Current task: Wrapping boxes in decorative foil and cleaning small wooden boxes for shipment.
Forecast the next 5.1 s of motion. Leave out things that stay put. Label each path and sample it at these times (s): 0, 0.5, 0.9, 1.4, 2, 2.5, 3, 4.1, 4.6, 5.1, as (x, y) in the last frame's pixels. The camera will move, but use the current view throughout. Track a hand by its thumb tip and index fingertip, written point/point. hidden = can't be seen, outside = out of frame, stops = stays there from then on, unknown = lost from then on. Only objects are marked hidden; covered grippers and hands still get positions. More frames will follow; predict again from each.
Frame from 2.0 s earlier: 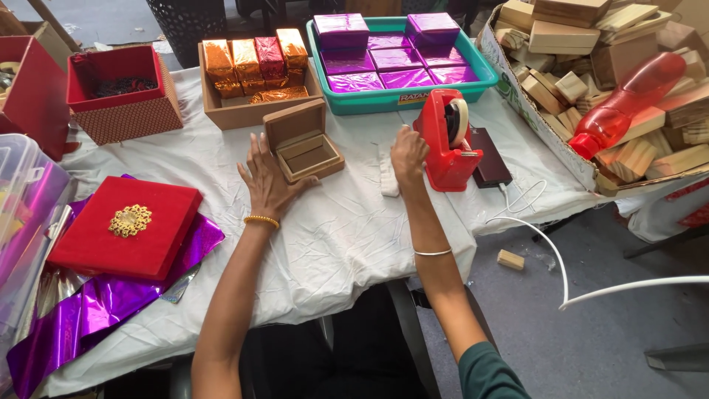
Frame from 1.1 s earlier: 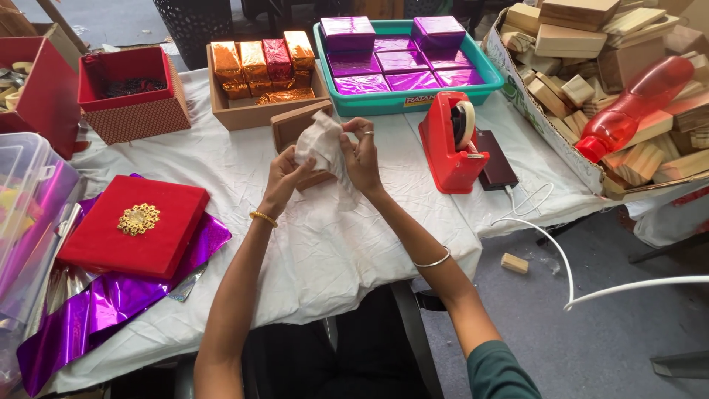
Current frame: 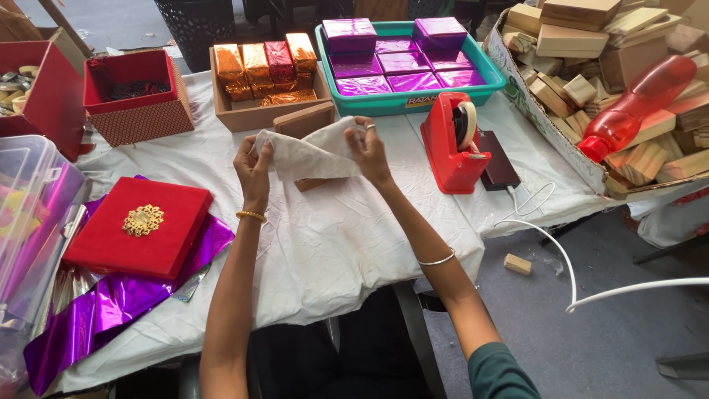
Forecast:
white cleaning cloth: (312, 154) (294, 166) (305, 155) (326, 146) (312, 153) (312, 150) (313, 154) (312, 145) (319, 161) (324, 157)
left hand: (266, 141)/(269, 139) (274, 143)/(275, 147) (268, 139)/(269, 143) (271, 139)/(280, 137) (268, 137)/(255, 133) (280, 143)/(267, 126) (272, 142)/(271, 133) (267, 136)/(262, 137) (304, 153)/(302, 146) (307, 150)/(283, 123)
right hand: (348, 130)/(350, 120) (299, 191)/(309, 156) (334, 140)/(331, 147) (380, 120)/(358, 118) (350, 131)/(359, 100) (356, 125)/(349, 113) (343, 132)/(352, 111) (350, 125)/(354, 124) (329, 143)/(336, 126) (336, 139)/(335, 121)

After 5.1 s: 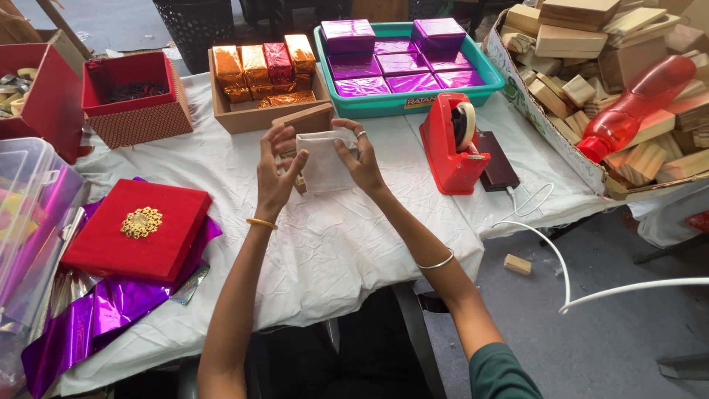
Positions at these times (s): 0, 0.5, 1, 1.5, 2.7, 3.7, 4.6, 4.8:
white cleaning cloth: (323, 158) (307, 164) (305, 173) (315, 176) (328, 182) (340, 169) (319, 173) (335, 166)
small hinged wooden box: (305, 131) (305, 131) (305, 131) (305, 131) (311, 147) stops
left hand: (307, 152)/(282, 124) (295, 150)/(292, 146) (295, 149)/(290, 148) (313, 159)/(308, 156) (312, 197)/(294, 156) stops
right hand: (335, 141)/(335, 122) (329, 146)/(334, 142) (319, 167)/(327, 156) (316, 175)/(325, 136) (336, 164)/(331, 162) (333, 161)/(335, 160) (313, 178)/(306, 175) (327, 166)/(329, 159)

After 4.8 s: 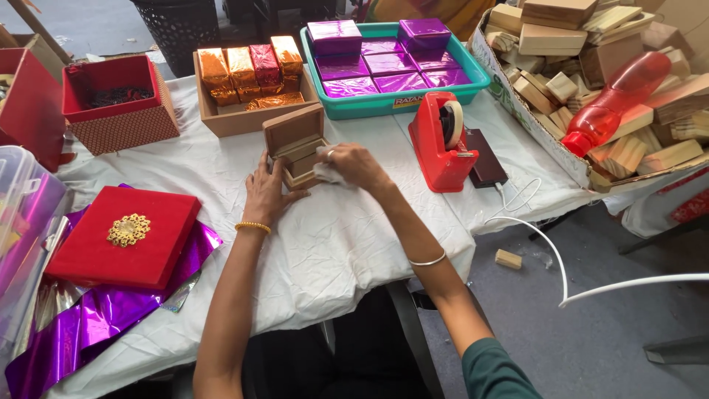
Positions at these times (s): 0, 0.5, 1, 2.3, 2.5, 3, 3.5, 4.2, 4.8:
white cleaning cloth: (327, 168) (311, 173) (311, 174) (321, 167) (316, 171) (321, 170) (329, 163) stops
left hand: (308, 197)/(283, 157) (303, 197)/(282, 155) (302, 197)/(283, 158) (295, 160)/(279, 146) (350, 360)/(452, 272) (402, 370)/(517, 299) (313, 274)/(368, 277) (352, 230)/(384, 214) (346, 195)/(375, 171)
right hand: (318, 168)/(320, 161) (307, 177)/(302, 176) (308, 183)/(302, 181) (319, 174)/(319, 172) (308, 184)/(309, 179) (319, 180)/(318, 179) (321, 181)/(320, 177) (310, 188)/(311, 173) (304, 191)/(296, 183)

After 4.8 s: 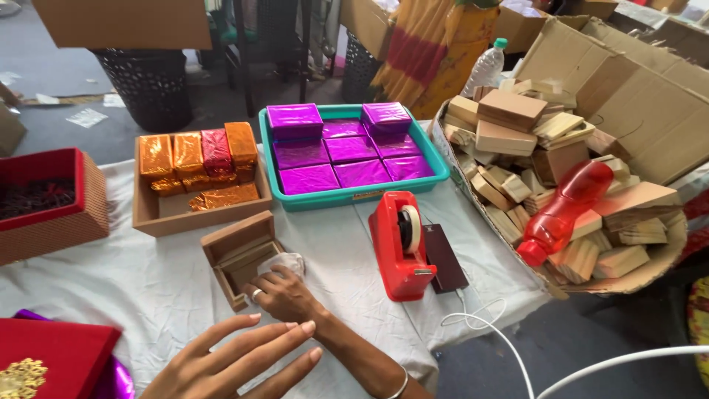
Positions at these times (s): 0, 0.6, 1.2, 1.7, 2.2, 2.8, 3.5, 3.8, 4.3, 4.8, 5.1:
white cleaning cloth: (281, 266) (271, 272) (286, 265) (286, 258) (266, 278) (281, 250) (256, 291) (284, 276) (260, 289) (259, 280) (285, 276)
small hinged wooden box: (245, 259) (245, 259) (245, 259) (245, 259) (245, 259) (239, 253) (251, 248) (251, 251) (253, 257) (255, 248) (257, 253)
left hand: (282, 373)/(316, 347) (211, 316)/(176, 227) (215, 365)/(201, 249) (229, 364)/(217, 258) (228, 345)/(213, 243) (278, 289)/(264, 251) (260, 295)/(244, 249) (274, 303)/(256, 260) (271, 308)/(217, 247) (256, 313)/(237, 254) (258, 315)/(238, 257)
right hand: (255, 297)/(247, 288) (269, 282)/(266, 272) (289, 275)/(282, 271) (287, 272)/(281, 271) (270, 278)/(265, 284) (286, 255)/(286, 246) (247, 286)/(248, 278) (276, 278)/(274, 270) (262, 291)/(249, 285) (257, 295)/(245, 286) (279, 278)/(272, 274)

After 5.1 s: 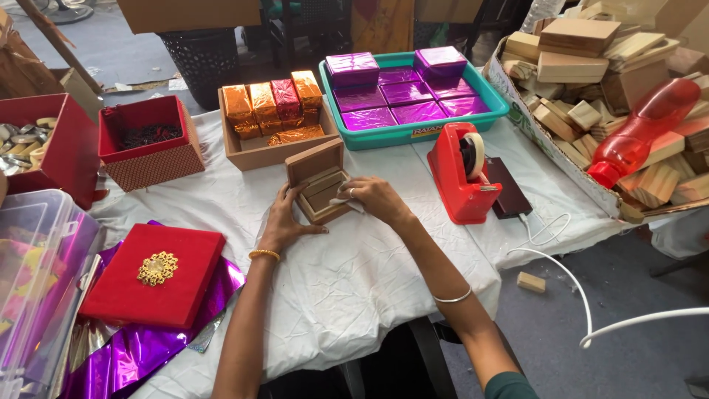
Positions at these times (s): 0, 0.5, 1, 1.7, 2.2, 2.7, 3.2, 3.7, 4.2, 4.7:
white cleaning cloth: (348, 199) (344, 194) (347, 189) (360, 185) (343, 180) (344, 188) (344, 188) (343, 184) (363, 179) (365, 179)
right hand: (343, 202)/(336, 197) (345, 201)/(341, 198) (348, 203)/(343, 201) (353, 192)/(353, 189) (356, 182)/(346, 172) (344, 189)/(347, 175) (344, 193)/(346, 173) (334, 203)/(343, 160) stops

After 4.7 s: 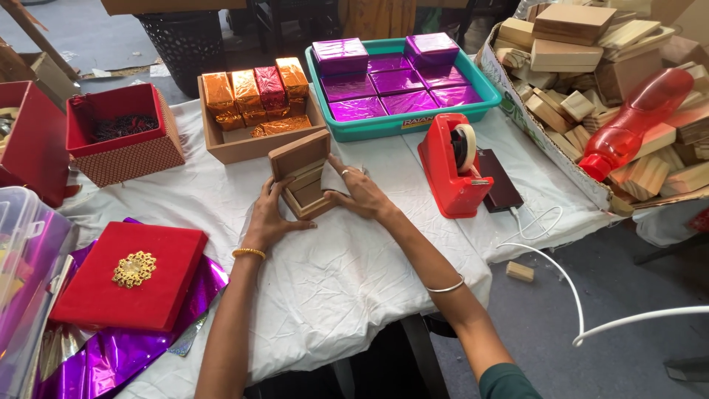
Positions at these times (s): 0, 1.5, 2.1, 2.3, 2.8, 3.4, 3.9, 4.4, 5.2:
white cleaning cloth: (357, 173) (330, 182) (328, 185) (329, 180) (328, 180) (346, 156) (307, 168) (313, 170) (329, 163)
left hand: (313, 230)/(290, 177) (313, 230)/(289, 180) (313, 229)/(288, 179) (312, 229)/(287, 179) (311, 229)/(287, 178) (312, 230)/(280, 163) (315, 230)/(275, 161) (315, 226)/(262, 159) (315, 225)/(257, 161)
right hand: (323, 195)/(333, 150) (317, 196)/(329, 154) (318, 195)/(331, 155) (319, 193)/(332, 158) (319, 195)/(330, 163) (339, 169)/(339, 157) (297, 181)/(300, 178) (307, 181)/(304, 178) (294, 193)/(304, 177)

